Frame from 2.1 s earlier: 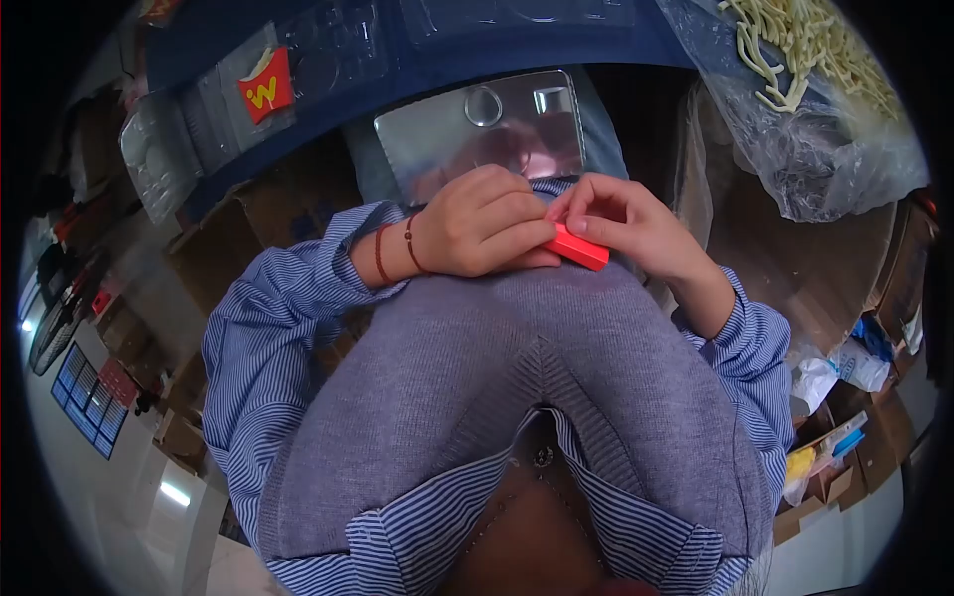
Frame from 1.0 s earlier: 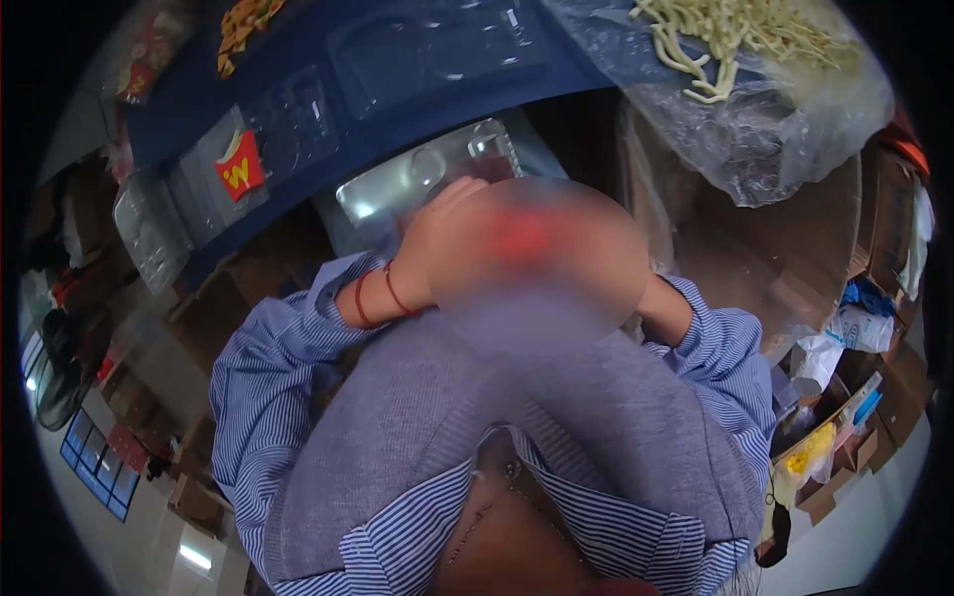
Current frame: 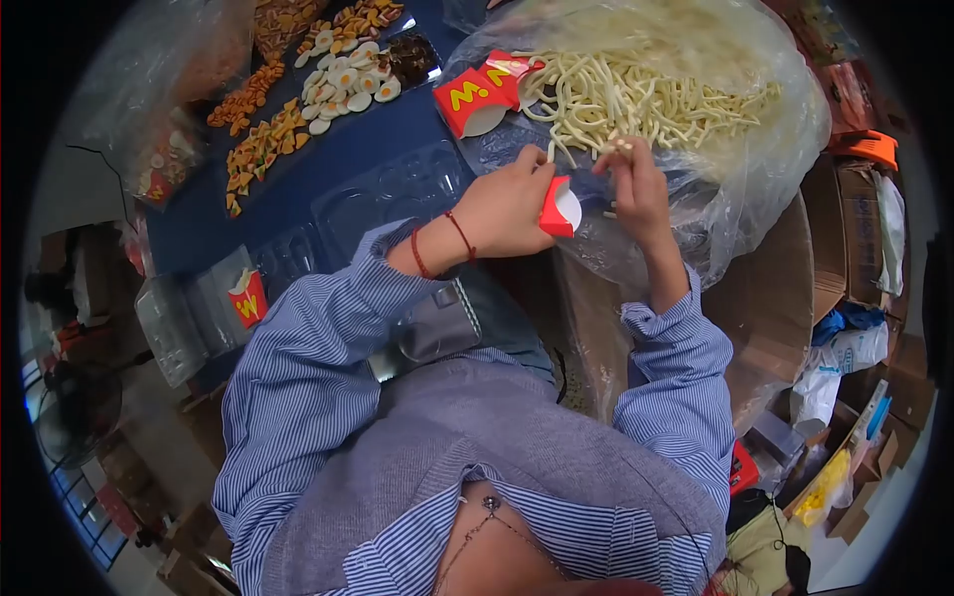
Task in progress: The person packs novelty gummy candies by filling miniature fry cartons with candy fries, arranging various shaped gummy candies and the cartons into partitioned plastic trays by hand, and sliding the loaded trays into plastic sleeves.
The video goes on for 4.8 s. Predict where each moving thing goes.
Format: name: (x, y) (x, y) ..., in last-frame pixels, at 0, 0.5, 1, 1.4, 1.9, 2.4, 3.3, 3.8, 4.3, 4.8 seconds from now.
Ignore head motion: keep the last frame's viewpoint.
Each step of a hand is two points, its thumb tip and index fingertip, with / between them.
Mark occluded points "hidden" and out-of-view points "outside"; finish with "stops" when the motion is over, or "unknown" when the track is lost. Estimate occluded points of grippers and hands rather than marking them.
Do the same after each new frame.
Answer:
red fry carton: (560, 207) (481, 148) (501, 131) (566, 173) (530, 186) (545, 189) (521, 274) (390, 274) (375, 260) (326, 258)
bunch of candy fries: (614, 145) (557, 168) (572, 165) (576, 126) (628, 179) (561, 135) (541, 172) (560, 174) (553, 142) (339, 234)
left hand: (549, 221)/(544, 174) (464, 165)/(505, 176) (501, 161)/(505, 153) (558, 199)/(555, 159) (521, 211)/(519, 161) (528, 204)/(532, 156) (500, 293)/(511, 233) (413, 304)/(375, 226) (404, 290)/(351, 216) (371, 261)/(305, 222)
right hand: (617, 152)/(610, 143) (565, 128)/(529, 117) (563, 151)/(544, 142) (567, 128)/(582, 128) (623, 135)/(613, 157) (554, 143)/(572, 134) (543, 152)/(569, 173) (568, 122)/(554, 136) (542, 94)/(544, 105) (313, 210)/(314, 194)

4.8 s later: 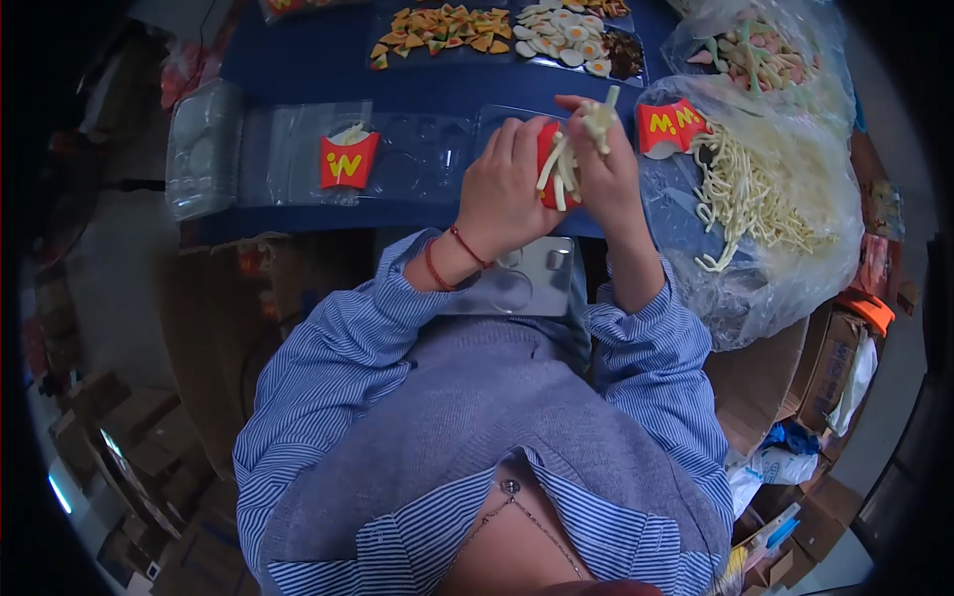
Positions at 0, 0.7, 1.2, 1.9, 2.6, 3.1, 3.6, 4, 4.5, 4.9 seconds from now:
red fry carton: (552, 167) (471, 157) (494, 160) (521, 161) stops
bunch of candy fries: (569, 155) (478, 143) (494, 141) (523, 130) stops
left hand: (574, 195)/(548, 122) (507, 175)/(458, 111) (515, 170)/(474, 108) (516, 187)/(503, 139) (528, 185)/(523, 141) (529, 186)/(527, 138) (528, 92)/(522, 62) (546, 51)/(541, 37) (582, 70)/(584, 62) (571, 76)/(572, 67)
right hand: (571, 119)/(564, 107) (494, 152)/(484, 121) (499, 153)/(498, 133) (556, 157)/(549, 145) (540, 139)/(533, 131) (582, 87)/(578, 80) (595, 67)/(604, 62) (604, 82)/(606, 72) (606, 79)/(608, 63) (590, 90)/(588, 75)

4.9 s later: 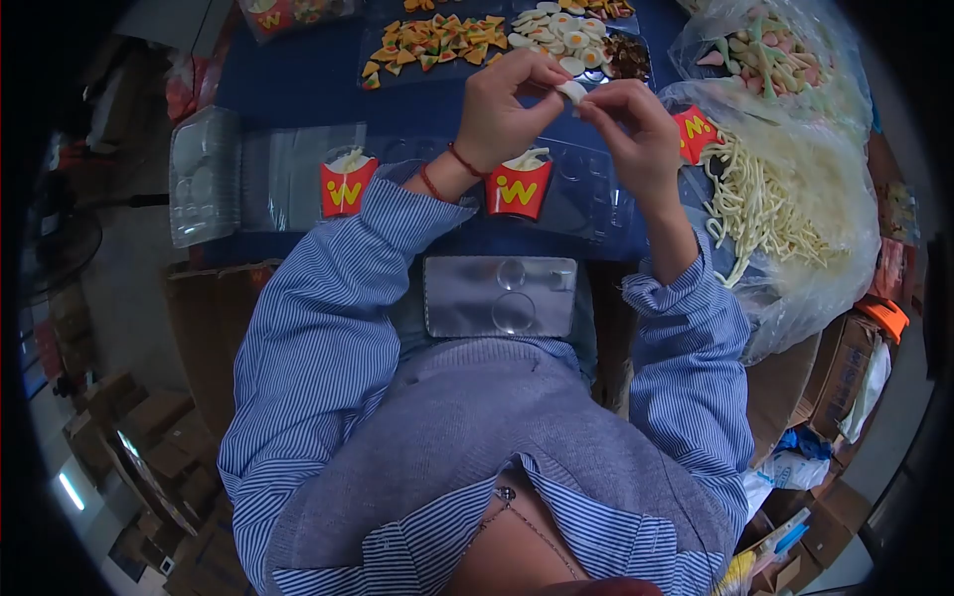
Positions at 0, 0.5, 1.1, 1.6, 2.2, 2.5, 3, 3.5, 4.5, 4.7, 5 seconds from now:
fried egg gummy: (571, 92) (613, 176) (580, 197) (594, 229) (580, 251) (580, 195) (589, 232) (569, 197) (400, 157) stops
left hand: (564, 95)/(564, 85) (599, 176)/(607, 176) (602, 199)/(600, 209) (595, 222)/(605, 235) (603, 263)/(598, 276) (568, 181)/(583, 209) (593, 216)/(596, 245) (562, 184)/(583, 202) (399, 162)/(401, 150) stops
right hand: (585, 110)/(583, 93) (641, 196)/(637, 152) (610, 220)/(602, 219) (709, 261)/(708, 236) (601, 277)/(605, 260) (597, 302)/(610, 296) (606, 245)/(613, 232) (697, 299)/(693, 294) (682, 292)/(685, 284) (565, 233)/(568, 182) (586, 99)/(594, 89)

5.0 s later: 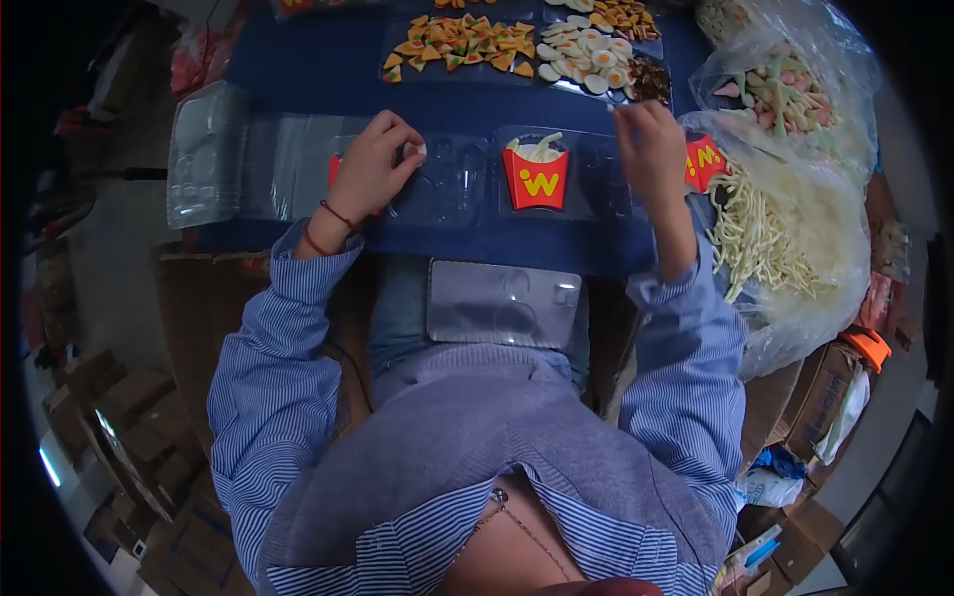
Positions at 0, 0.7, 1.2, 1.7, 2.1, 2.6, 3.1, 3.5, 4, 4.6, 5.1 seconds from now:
pink ice cream cone gummy: hidden hidden hidden hidden hidden hidden (566, 204) (464, 172) stops
left hand: (420, 157)/(417, 145) (593, 86)/(599, 77) (592, 64)/(588, 58) (796, 325)/(795, 314) (597, 224)/(619, 162) (555, 229)/(576, 164) (446, 219)/(424, 136) (473, 252)/(463, 160) (481, 125)/(480, 80) (502, 64)/(499, 54) unknown
right hand: (610, 121)/(619, 112) (607, 137)/(603, 134) (594, 151)/(598, 147) (718, 119)/(717, 113) (722, 81)/(724, 80) (746, 102)/(748, 87) (570, 195)/(545, 164) (548, 173)/(544, 127) (570, 118)/(578, 91) (584, 19)/(585, 11) (627, 12)/(634, 7)

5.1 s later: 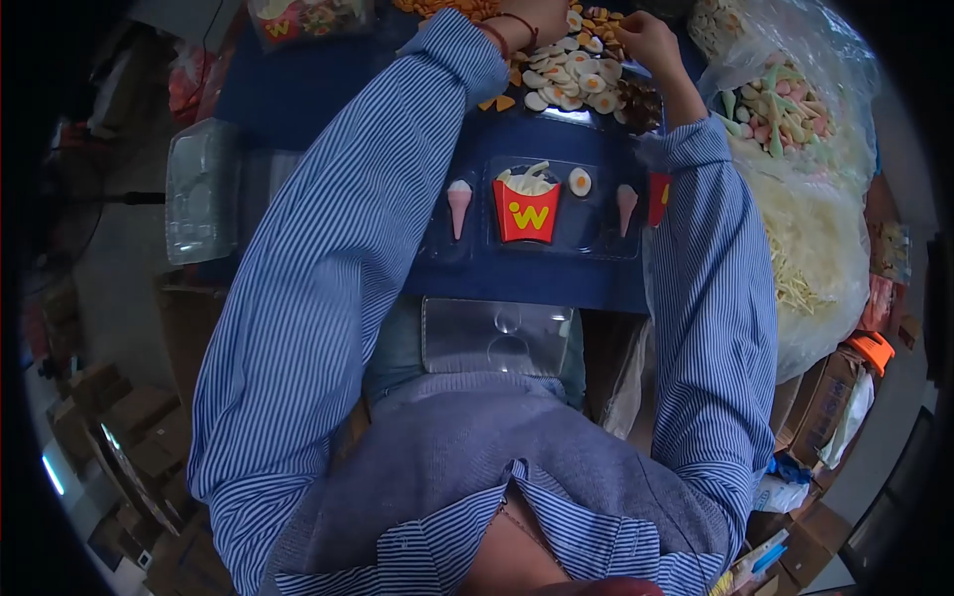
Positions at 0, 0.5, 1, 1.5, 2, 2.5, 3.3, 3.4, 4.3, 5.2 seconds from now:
hot dog gummy: hidden (644, 176) (608, 204) stops
brown cola bottle gummy: hidden hidden hidden hidden hidden (655, 124) (657, 103) (655, 105) (609, 270) (613, 292)
right hand: (618, 29)/(625, 23) (656, 176)/(652, 165) (611, 224)/(610, 212) (582, 245)/(589, 210) (686, 127)/(683, 125) (659, 121)/(656, 112) (680, 105)/(672, 96) (671, 106)/(660, 97) (613, 276)/(613, 261) (615, 292)/(609, 282)

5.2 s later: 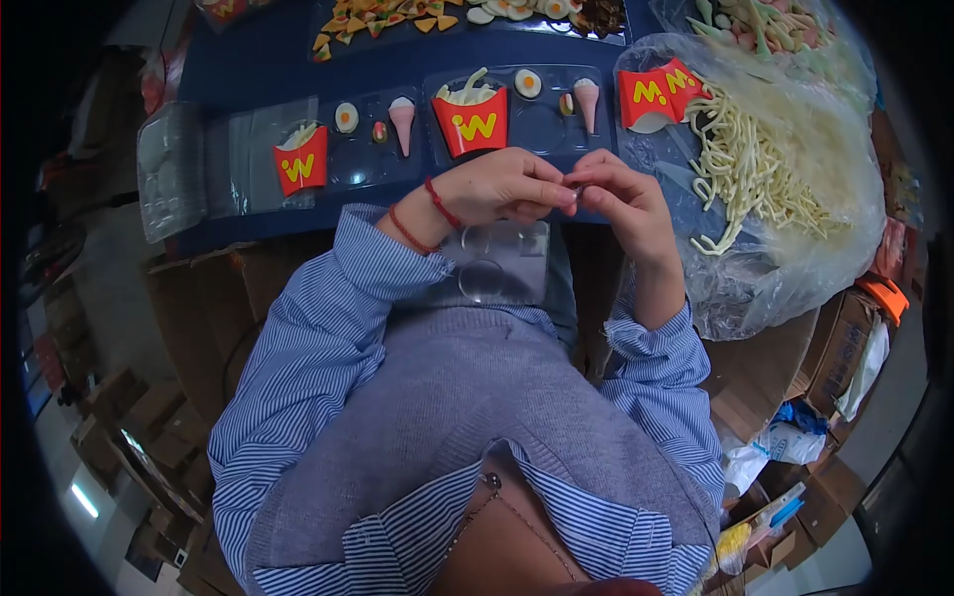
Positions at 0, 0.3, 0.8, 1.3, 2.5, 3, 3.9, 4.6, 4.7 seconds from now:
brown cola bottle gummy: (575, 189) (582, 133) (577, 134) (575, 132) (532, 138) (532, 138) (532, 138) hidden hidden
brown cola bottle gummy: hidden hidden hidden hidden (382, 211) (374, 223) (368, 173) (378, 162) hidden
left hand: (572, 186)/(573, 208) (567, 157)/(563, 135) (557, 155)/(561, 140) (554, 158)/(557, 144) (372, 203)/(390, 190) (369, 210)/(379, 196) (363, 185)/(362, 170) (376, 199)/(376, 178) (376, 188)/(375, 173)
right hand: (581, 191)/(571, 180) (587, 146)/(594, 137) (579, 148)/(589, 142) (579, 155)/(580, 144) (393, 226)/(375, 214) (380, 227)/(367, 218) (376, 185)/(372, 176) outside outside

